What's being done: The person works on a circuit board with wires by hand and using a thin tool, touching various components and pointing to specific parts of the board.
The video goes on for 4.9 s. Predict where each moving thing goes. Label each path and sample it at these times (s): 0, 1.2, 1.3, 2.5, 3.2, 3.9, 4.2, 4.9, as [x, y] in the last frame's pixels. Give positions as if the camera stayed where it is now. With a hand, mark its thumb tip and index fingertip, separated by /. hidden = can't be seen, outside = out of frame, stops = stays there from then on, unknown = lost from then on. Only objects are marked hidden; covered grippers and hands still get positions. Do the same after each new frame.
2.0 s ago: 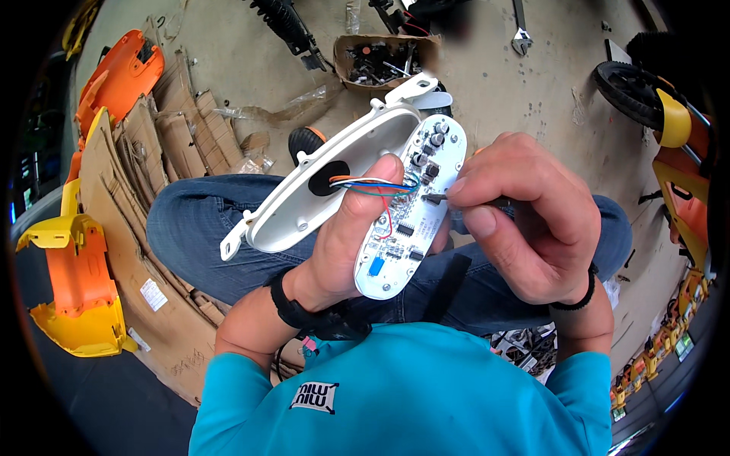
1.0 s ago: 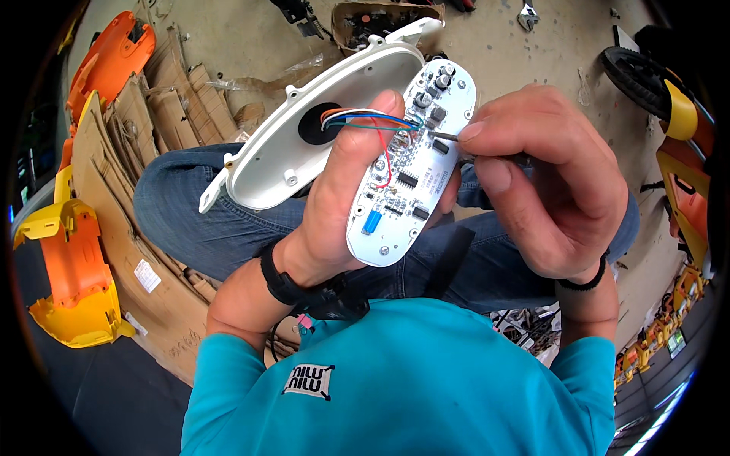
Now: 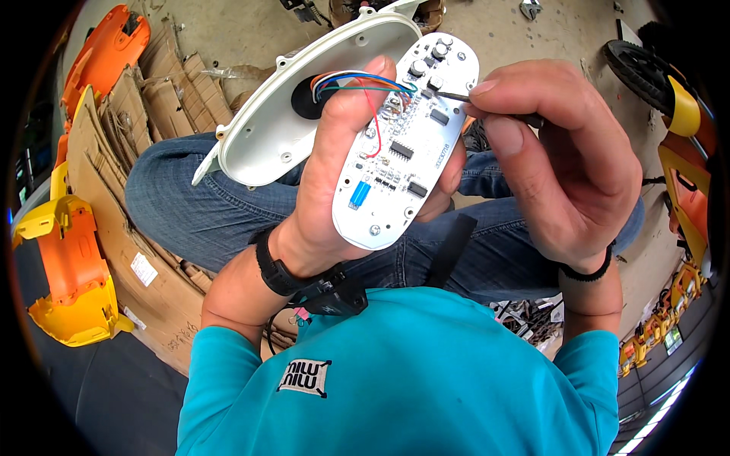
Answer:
white oval circuit board with wires: [406, 142] [410, 146] [410, 146] [412, 159] [412, 160] [412, 153] stops
white oval plastic housing: [310, 99] [313, 101] [313, 100] [323, 118] [322, 118] [322, 111] stops
small thin screwdriver: [470, 100] [474, 112] [474, 112] [467, 134] [469, 136] [470, 126] stops
left hand: [328, 63]/[445, 121] [338, 73]/[452, 86] [338, 74]/[451, 87] [358, 97]/[458, 130] [354, 97]/[459, 132] [355, 85]/[460, 128] [352, 86]/[462, 117] [351, 86]/[461, 116]
right hand: [502, 133]/[482, 99] [505, 135]/[488, 108] [506, 135]/[488, 108] [490, 157]/[491, 123] [492, 160]/[491, 125] [494, 152]/[489, 122] [496, 146]/[491, 117] [505, 147]/[491, 119]

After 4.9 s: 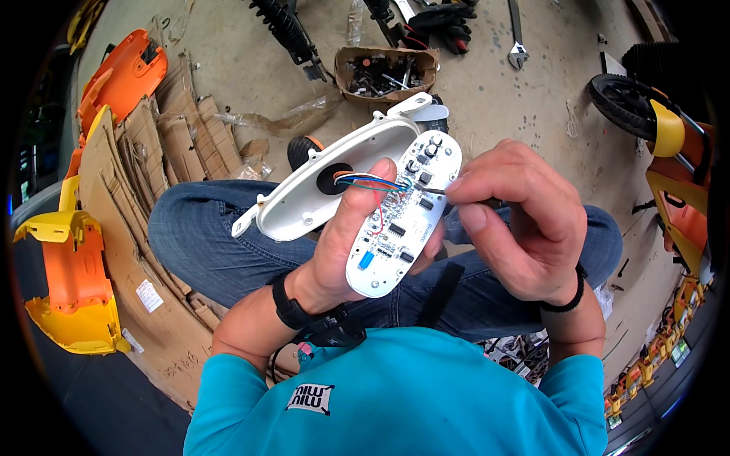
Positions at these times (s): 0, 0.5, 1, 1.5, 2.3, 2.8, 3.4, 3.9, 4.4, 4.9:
white oval circuit board with wires: [404, 213] [401, 216] [403, 225] [402, 223] [398, 215] [398, 214] [398, 212] [407, 209] [419, 210] [422, 213]
white oval plastic housing: [334, 178] [333, 178] [334, 187] [326, 191] [326, 178] [326, 177] [327, 176] [330, 183] [339, 206] [346, 212]
small thin screwdriver: [446, 193] [447, 194] [447, 205] [445, 213] [453, 193] [443, 202] [453, 185] [451, 190] [453, 201] [454, 204]
left hand: [356, 161]/[441, 185] [356, 159]/[442, 188] [359, 168]/[445, 206] [349, 167]/[440, 201] [345, 154]/[442, 190] [348, 153]/[440, 187] [351, 152]/[443, 186] [361, 158]/[439, 191] [389, 185]/[438, 192] [400, 192]/[446, 196]
right hand: [472, 210]/[460, 191] [466, 214]/[459, 193] [462, 223]/[457, 202] [465, 237]/[457, 214] [472, 212]/[466, 195] [465, 214]/[458, 199] [473, 204]/[465, 189] [471, 208]/[464, 194] [470, 214]/[468, 206] [471, 216]/[468, 211]

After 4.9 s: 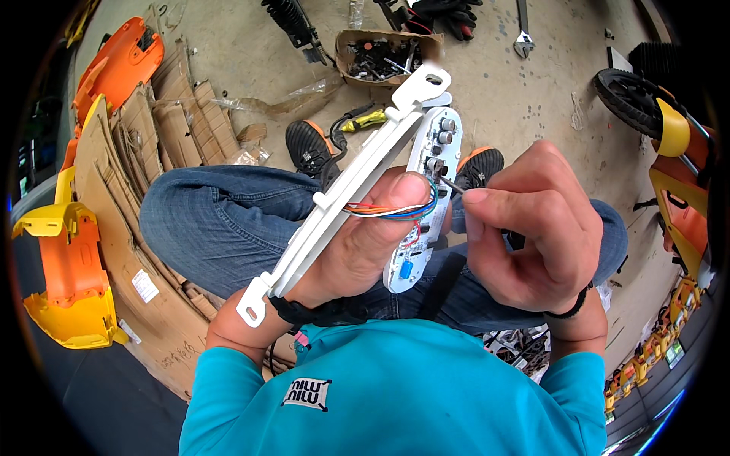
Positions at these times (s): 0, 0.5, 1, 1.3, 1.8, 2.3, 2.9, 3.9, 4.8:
white oval circuit board with wires: [427, 201] [436, 218] [417, 208] [414, 207] [413, 207] [408, 202] [405, 200] [408, 199] [411, 221]
white oval plastic housing: [344, 198] [357, 221] [323, 192] [324, 175] [324, 175] [324, 166] [321, 166] [324, 165] [322, 182]
small thin screwdriver: [462, 193] [479, 212] [476, 205] [463, 194] [468, 201] hidden hidden hidden [499, 218]
left hand: [404, 178]/[452, 184] [426, 221]/[450, 205] [367, 172]/[444, 212] [356, 150]/[450, 190] [354, 149]/[453, 189] [349, 155]/[434, 187] [344, 148]/[434, 179] [348, 146]/[442, 179] [369, 179]/[463, 212]
right hand: [480, 206]/[479, 201] [501, 226]/[501, 219] [497, 222]/[494, 212] [484, 215]/[484, 201] [488, 219]/[489, 204] [483, 236]/[433, 182] [473, 232]/[425, 177] [479, 221]/[468, 208] [505, 232]/[520, 217]

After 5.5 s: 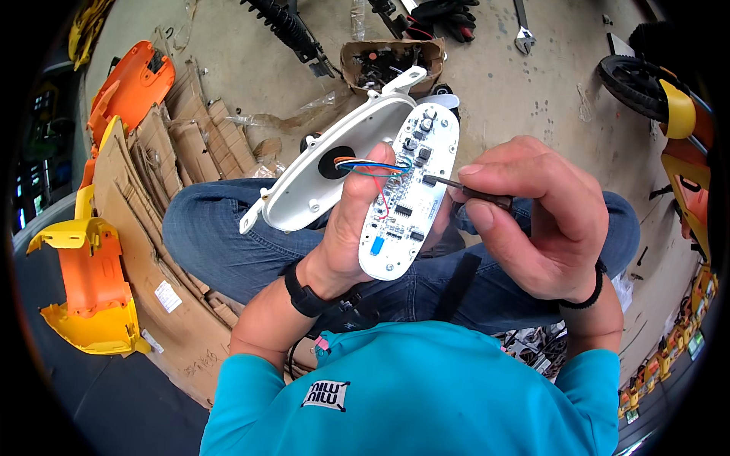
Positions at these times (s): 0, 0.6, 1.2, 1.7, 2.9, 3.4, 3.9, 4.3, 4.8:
white oval circuit board with wires: [409, 192] [407, 194] [410, 197] [416, 199] stops
white oval plastic housing: [336, 162] [334, 162] [336, 163] [337, 171] [334, 181] stops
small thin screwdriver: [469, 192] [468, 189] [466, 190] [471, 197] [477, 202] [471, 206] [462, 208] [456, 210] [464, 220]
left hand: [353, 147]/[443, 167] [346, 145]/[444, 176] [346, 149]/[442, 165] [356, 160]/[450, 174] [363, 170]/[448, 197] [368, 171]/[450, 188] [363, 168]/[447, 193] [350, 168]/[439, 186] [356, 171]/[441, 189]
right hand: [482, 209]/[474, 177] [485, 205]/[483, 186] [481, 202]/[480, 184] [487, 209]/[488, 194] [491, 213]/[493, 204] [486, 214]/[483, 210] [478, 218]/[469, 218] [470, 221]/[465, 224] [472, 222]/[470, 231]

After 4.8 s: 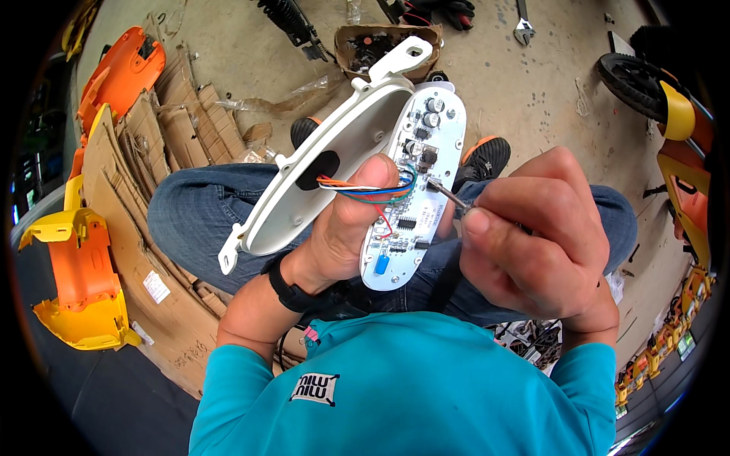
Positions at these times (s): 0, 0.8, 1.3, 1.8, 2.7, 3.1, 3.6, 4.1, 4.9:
white oval plastic housing: [321, 168] [320, 169] [321, 169] [317, 165] [321, 170] [328, 172] [336, 176] stops
small thin screwdriver: [465, 207] [466, 205] [465, 205] [497, 200] [473, 205] [473, 202] [473, 201] [479, 202] [472, 204]
left hand: [350, 152]/[439, 175] [363, 159]/[444, 172] [352, 156]/[445, 175] [344, 150]/[453, 179] [341, 162]/[452, 178] [379, 166]/[452, 189] [392, 172]/[448, 196] [397, 170]/[447, 198] [387, 171]/[448, 191]
right hand: [472, 210]/[473, 220] [474, 211]/[474, 219] [474, 210]/[473, 218] [499, 209]/[508, 206] [481, 215]/[489, 214] [484, 212]/[489, 208] [490, 209]/[494, 210] [493, 207]/[496, 208] [489, 211]/[492, 214]

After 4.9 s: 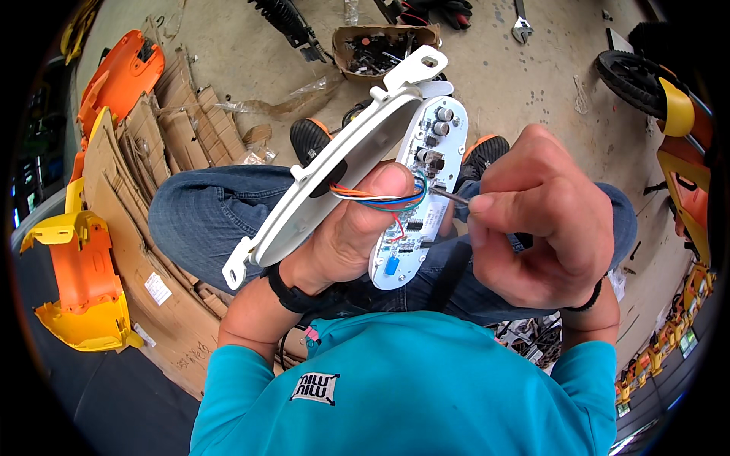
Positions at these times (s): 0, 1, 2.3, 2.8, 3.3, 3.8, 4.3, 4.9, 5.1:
white oval circuit board with wires: [422, 194] [422, 195] [414, 194] [406, 192] [406, 194] [405, 195] [411, 199] stops
white oval plastic housing: [331, 176] [331, 178] [326, 168] [322, 159] [323, 158] [324, 156] [329, 159] stops
small thin screwdriver: [468, 203] [469, 204] [475, 193] [456, 193] [456, 200] [455, 201] [455, 201] [447, 197] [446, 198]
left hand: [382, 171]/[445, 190] [386, 175]/[444, 193] [363, 150]/[448, 184] [324, 137]/[437, 167] [328, 136]/[431, 162] [333, 137]/[432, 163] [345, 135]/[443, 170] [358, 145]/[445, 166] [364, 155]/[444, 157]
right hand: [485, 209]/[486, 212] [487, 212]/[493, 214] [492, 207]/[494, 193] [478, 209]/[470, 193] [465, 212]/[466, 192] [464, 214]/[466, 194] [463, 213]/[468, 197] [460, 212]/[465, 202] [460, 213]/[463, 203]

